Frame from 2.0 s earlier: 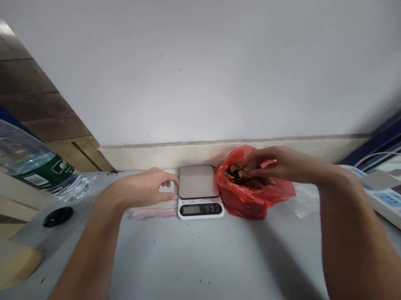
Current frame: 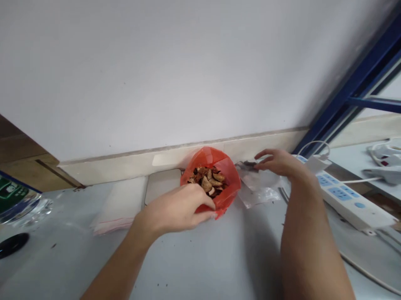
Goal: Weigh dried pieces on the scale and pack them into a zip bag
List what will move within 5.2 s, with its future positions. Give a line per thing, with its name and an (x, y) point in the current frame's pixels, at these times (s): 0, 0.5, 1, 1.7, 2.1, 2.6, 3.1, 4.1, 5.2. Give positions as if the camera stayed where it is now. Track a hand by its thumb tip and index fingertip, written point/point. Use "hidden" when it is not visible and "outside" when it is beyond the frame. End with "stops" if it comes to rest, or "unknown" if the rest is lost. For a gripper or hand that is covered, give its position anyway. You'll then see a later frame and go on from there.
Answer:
clear zip bag of dark dried slices: (251, 169) (200, 171) (169, 169) (159, 168) (162, 156) (162, 166) (163, 162) (151, 189) (151, 194)
left hand: (215, 213)/(214, 226) (177, 145)/(180, 144) (155, 155)/(150, 157) (150, 151)/(140, 156) (153, 164)/(146, 144) (162, 180)/(168, 162) (160, 180)/(164, 171) (137, 181)/(144, 174) (143, 191)/(164, 177)
right hand: (252, 169)/(254, 163) (199, 157)/(200, 144) unknown

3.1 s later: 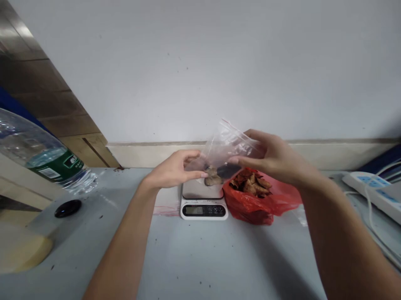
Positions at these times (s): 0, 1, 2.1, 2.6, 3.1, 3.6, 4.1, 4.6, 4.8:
clear zip bag of dark dried slices: (222, 156) (197, 182) (192, 186) (192, 186) (193, 187) (204, 166) (245, 179) (265, 155) (310, 132)
left hand: (211, 174)/(212, 165) (177, 171)/(182, 164) (182, 182)/(202, 171) (190, 171)/(196, 164) (195, 180)/(196, 167) (202, 153)/(198, 154) (234, 147)/(222, 147) (239, 146)/(219, 146) (243, 161)/(232, 148)
right hand: (224, 158)/(233, 151) (218, 187)/(207, 188) (229, 168)/(225, 169) (234, 164)/(232, 168) unknown

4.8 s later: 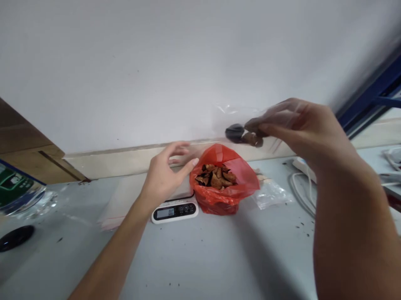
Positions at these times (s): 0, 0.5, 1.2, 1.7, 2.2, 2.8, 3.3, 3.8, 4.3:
clear zip bag of dark dried slices: (246, 130) (256, 177) stops
brown dried slice with dark rind: hidden hidden hidden hidden hidden (166, 174) (166, 169) (171, 164) (171, 171)
left hand: (199, 160)/(192, 149) (218, 195)/(216, 189) (147, 190)/(152, 186) (135, 205)/(143, 198) (138, 202)/(147, 191) (142, 202)/(151, 188) (143, 203)/(153, 187) (140, 199)/(149, 185) (139, 197)/(146, 185)
right hand: (255, 126)/(257, 122) (252, 189)/(246, 175) (216, 152)/(211, 148) (209, 181)/(206, 184) unknown

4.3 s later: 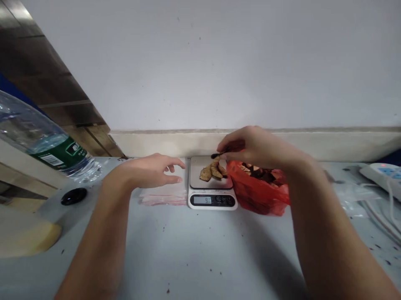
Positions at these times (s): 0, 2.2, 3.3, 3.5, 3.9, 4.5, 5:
brown dried slice with dark rind: (216, 156) (205, 165) (202, 161) (203, 157) (224, 147) hidden hidden
small dark dried slice: hidden hidden hidden hidden (273, 157) (245, 142) (204, 167)
left hand: (181, 178)/(182, 168) (159, 189)/(173, 186) (194, 163)/(204, 161) (197, 157)/(203, 158) (218, 149)/(220, 152) (204, 157)/(203, 159) (178, 176)/(179, 181)
right hand: (222, 156)/(218, 158) (255, 166)/(256, 166) (281, 174)/(273, 170) (281, 162)/(272, 158) (280, 158)/(271, 152) (250, 144)/(251, 140) (226, 153)/(224, 153)

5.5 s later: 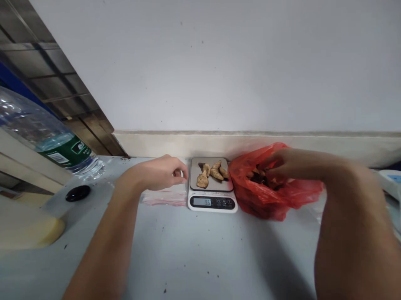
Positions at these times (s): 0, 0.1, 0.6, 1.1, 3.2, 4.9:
red plastic bag of dried pieces: (269, 183) (269, 183) (269, 183) (269, 183) (277, 189) (277, 188)
clear zip bag with red seal: (166, 194) (166, 194) (166, 194) (166, 194) (166, 194) (170, 185)
left hand: (179, 180)/(182, 187) (180, 180)/(185, 186) (190, 162)/(206, 160) (198, 170)/(203, 167) (239, 192)/(234, 173) (162, 192)/(164, 191)
right hand: (271, 174)/(267, 175) (265, 168)/(250, 157) (264, 150)/(254, 123) (276, 170)/(266, 169) unknown

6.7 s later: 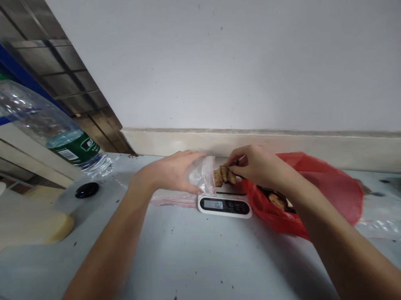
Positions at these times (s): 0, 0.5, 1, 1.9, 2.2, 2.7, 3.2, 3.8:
clear zip bag with red seal: (202, 174) (207, 167) (193, 170) (217, 159) (213, 170) (217, 165) (213, 160) (266, 136)
handful of tan dried pieces: (225, 175) (217, 164) (186, 171) (210, 177) (208, 186) (211, 183) (204, 173) hidden
left hand: (204, 194)/(209, 160) (218, 188)/(209, 151) (194, 188)/(196, 155) (204, 139)/(202, 140) (211, 147)/(217, 155) (207, 140)/(210, 152) (195, 141)/(197, 155) (242, 126)/(263, 119)
right hand: (237, 170)/(228, 173) (215, 157)/(217, 154) (214, 173)/(215, 177) (232, 148)/(247, 145) (218, 152)/(229, 161) (229, 147)/(242, 158) (230, 151)/(256, 160) (248, 148)/(246, 159)

